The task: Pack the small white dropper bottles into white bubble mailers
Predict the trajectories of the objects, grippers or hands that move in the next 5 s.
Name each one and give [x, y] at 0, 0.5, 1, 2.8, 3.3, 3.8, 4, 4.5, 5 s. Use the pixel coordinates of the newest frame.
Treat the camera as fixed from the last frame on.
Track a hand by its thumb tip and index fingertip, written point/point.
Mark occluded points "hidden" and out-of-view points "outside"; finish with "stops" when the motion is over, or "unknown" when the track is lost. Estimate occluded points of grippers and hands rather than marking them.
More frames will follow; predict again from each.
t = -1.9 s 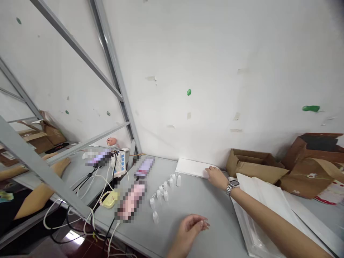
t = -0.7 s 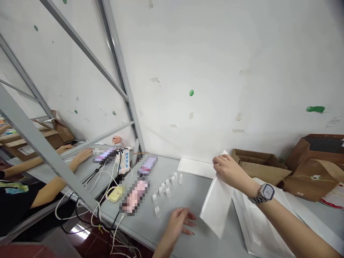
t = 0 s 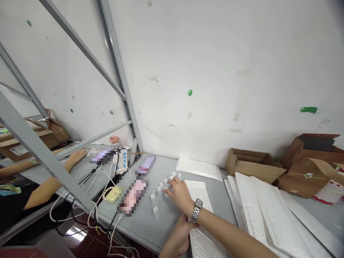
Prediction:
white bubble mailer: [203, 226] [197, 223] [206, 226] [198, 230] [198, 224] [200, 224] [198, 228] [194, 221] [204, 226]
small white dropper bottle: [167, 188] [191, 183] [220, 185] hidden hidden hidden hidden hidden hidden
small white dropper bottle: [156, 211] [156, 211] [156, 211] [168, 201] [213, 186] hidden hidden hidden hidden
small white dropper bottle: [179, 177] [179, 177] [179, 177] [179, 177] [179, 177] [179, 177] [179, 178] [180, 174] [203, 186]
left hand: [203, 225]/[202, 210] [198, 213]/[198, 209] [209, 222]/[205, 219] [197, 212]/[195, 208] [199, 217]/[198, 213] [200, 217]/[200, 213] [199, 217]/[198, 214] [193, 215]/[193, 212] [204, 219]/[204, 215]
right hand: [165, 189]/[166, 185] [191, 180]/[188, 181] [230, 183]/[224, 182] [173, 191]/[172, 197] [215, 177]/[217, 185] [200, 185]/[205, 195] [180, 170]/[178, 168] [183, 161]/[181, 166] [207, 174]/[206, 180]

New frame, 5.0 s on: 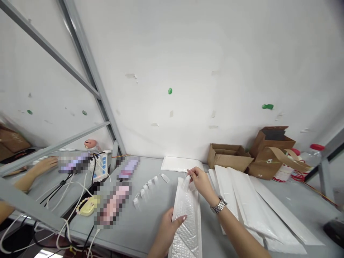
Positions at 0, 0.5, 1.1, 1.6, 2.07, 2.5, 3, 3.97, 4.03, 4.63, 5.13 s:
white bubble mailer: [187, 221] [187, 220] [183, 186] [189, 205] [190, 200] [193, 203] [200, 222] [242, 192] stops
left hand: [186, 215]/[187, 210] [186, 211]/[186, 206] [185, 194]/[179, 181] [191, 205]/[188, 197] [192, 212]/[181, 187] [194, 220]/[189, 209] [200, 237]/[195, 217] [191, 208]/[188, 198] [192, 210]/[190, 200] [185, 217]/[186, 207] [187, 218]/[188, 208]
right hand: [189, 170]/[188, 176] [186, 181]/[185, 186] [196, 187]/[187, 175] [221, 183]/[199, 180] [207, 189]/[193, 188] [203, 180]/[195, 183] [202, 200]/[210, 206] [245, 208]/[240, 199] [235, 195]/[229, 189] [188, 169]/[186, 164] [193, 165]/[189, 165]

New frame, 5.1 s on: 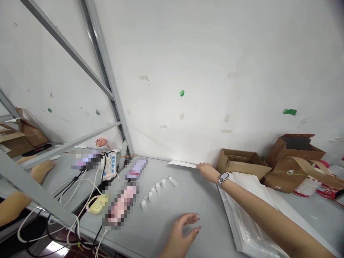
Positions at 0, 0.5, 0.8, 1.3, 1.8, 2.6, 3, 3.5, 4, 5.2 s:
white bubble mailer: [185, 164] [189, 166] [194, 155] [210, 214] [206, 215] [186, 236] [182, 231] [189, 229] [193, 232] [184, 235]
small white dropper bottle: [173, 181] [173, 181] [173, 181] [173, 181] [173, 181] [171, 180] [176, 178] [202, 188] [200, 189] hidden
left hand: [198, 228]/[198, 216] [201, 228]/[200, 217] [198, 224]/[196, 213] [182, 203]/[180, 197] [152, 213]/[188, 212] [190, 224]/[189, 216] [181, 213]/[183, 211] [187, 210]/[187, 208] [196, 221]/[193, 215] [185, 218]/[183, 216]
right hand: [202, 170]/[198, 170] [202, 170]/[202, 173] [208, 158]/[206, 160] [226, 190]/[223, 191] [220, 176]/[215, 178] [172, 182]/[174, 180] [179, 180]/[179, 178] [202, 189]/[201, 190] [200, 193]/[200, 177] [161, 178]/[162, 177]

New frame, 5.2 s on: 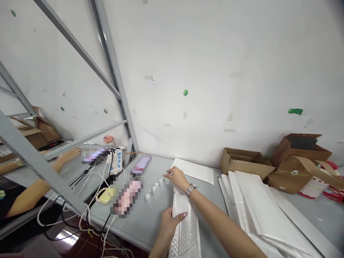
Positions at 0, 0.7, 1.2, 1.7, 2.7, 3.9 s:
white bubble mailer: [185, 226] [188, 223] [195, 225] [190, 231] [198, 229] [198, 228]
small white dropper bottle: [167, 179] [191, 182] hidden hidden hidden hidden
small white dropper bottle: [161, 183] [161, 183] [161, 183] [162, 181] [195, 190] hidden
left hand: [187, 211]/[185, 210] [190, 208]/[188, 207] [196, 210]/[193, 208] [192, 212]/[189, 213] [201, 215]/[199, 211] [200, 220]/[199, 211]
right hand: [165, 174]/[165, 173] [193, 173]/[192, 179] [191, 186]/[196, 196] [164, 175]/[162, 173] [195, 181]/[195, 185] [204, 180]/[199, 179]

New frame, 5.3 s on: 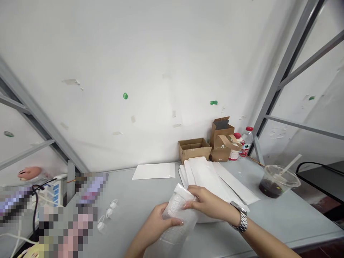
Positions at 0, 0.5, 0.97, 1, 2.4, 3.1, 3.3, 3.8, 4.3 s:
white bubble mailer: [175, 222] [213, 175] [208, 181] stops
white bubble mailer: [154, 171] [154, 171] [155, 174] [155, 173] [163, 243] outside outside [149, 230] [143, 239]
small white dropper bottle: [113, 206] [113, 206] [113, 206] [113, 206] [113, 206] [112, 209] [113, 207] [148, 188] hidden
left hand: [182, 222]/[181, 212] [166, 181]/[160, 166] [166, 176]/[161, 166] [166, 176]/[161, 166] [157, 210]/[159, 202] [139, 251]/[141, 230] [139, 245]/[140, 228] [147, 212]/[150, 210] [144, 219]/[150, 218]
right hand: [182, 202]/[188, 206] [231, 187]/[221, 181] [217, 208]/[217, 187] [218, 208]/[218, 187] [172, 214]/[170, 202] [107, 201]/[106, 201] [110, 198]/[109, 204] [153, 180]/[151, 183] [156, 194]/[156, 201]

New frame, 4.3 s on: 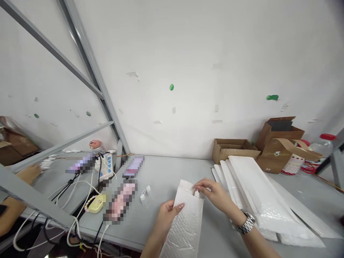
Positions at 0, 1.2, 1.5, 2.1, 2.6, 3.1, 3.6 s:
white bubble mailer: [184, 222] [170, 229] [175, 225] [176, 228] [174, 235] [184, 226] [200, 227]
small white dropper bottle: [149, 191] [165, 179] [183, 187] hidden hidden hidden hidden
small white dropper bottle: [144, 199] [144, 199] [144, 199] [144, 199] [143, 199] [191, 188] hidden
left hand: [184, 204]/[187, 205] [168, 206]/[171, 208] [175, 206]/[177, 204] [173, 204]/[176, 208] [171, 209]/[173, 211] [183, 206]/[187, 210] [200, 209]/[202, 210]
right hand: [196, 185]/[194, 192] [166, 171]/[164, 175] [185, 177]/[184, 182] [172, 185]/[175, 192] [138, 194]/[137, 195] [193, 179]/[191, 180] [196, 191]/[197, 199]

